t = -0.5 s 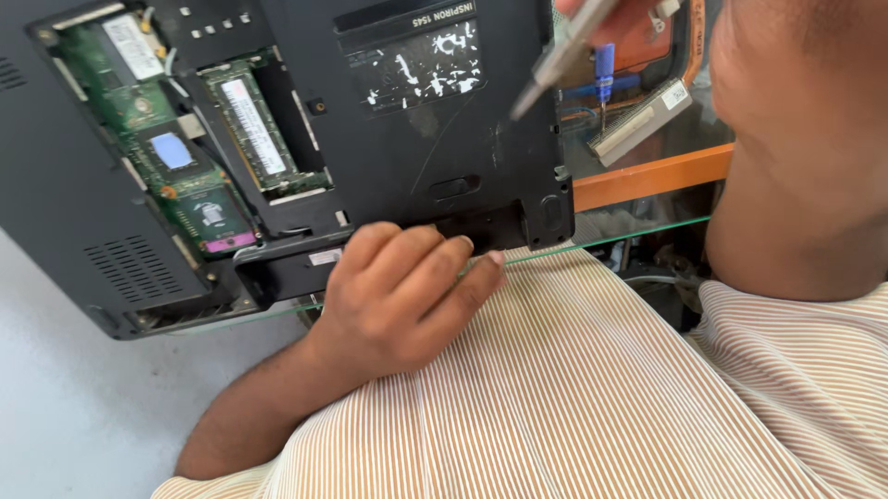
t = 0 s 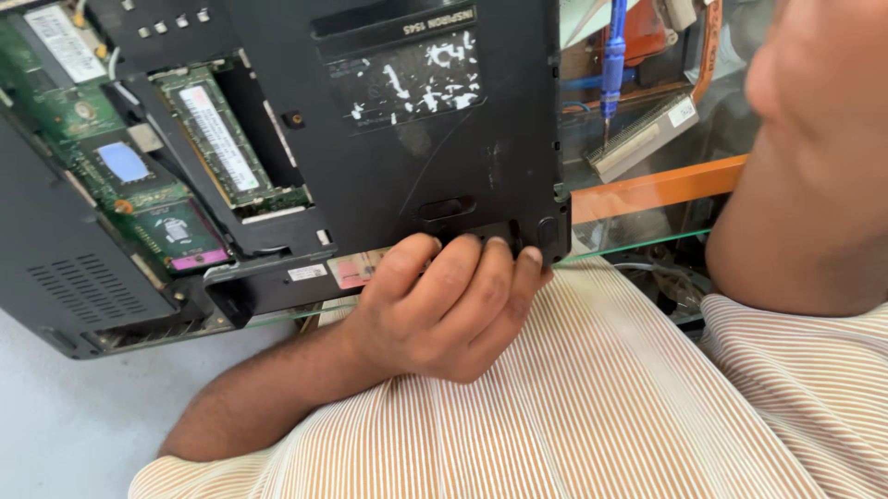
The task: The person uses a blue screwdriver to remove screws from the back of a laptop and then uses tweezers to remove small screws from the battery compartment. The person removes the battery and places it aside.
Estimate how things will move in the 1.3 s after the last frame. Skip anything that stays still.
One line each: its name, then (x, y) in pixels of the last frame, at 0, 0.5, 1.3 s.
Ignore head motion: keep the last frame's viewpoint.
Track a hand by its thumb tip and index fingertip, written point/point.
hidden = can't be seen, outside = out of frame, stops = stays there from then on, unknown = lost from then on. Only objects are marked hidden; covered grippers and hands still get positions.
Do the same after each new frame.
left hand: (526, 275)/(518, 255) (542, 253)/(519, 196) (531, 254)/(505, 200)

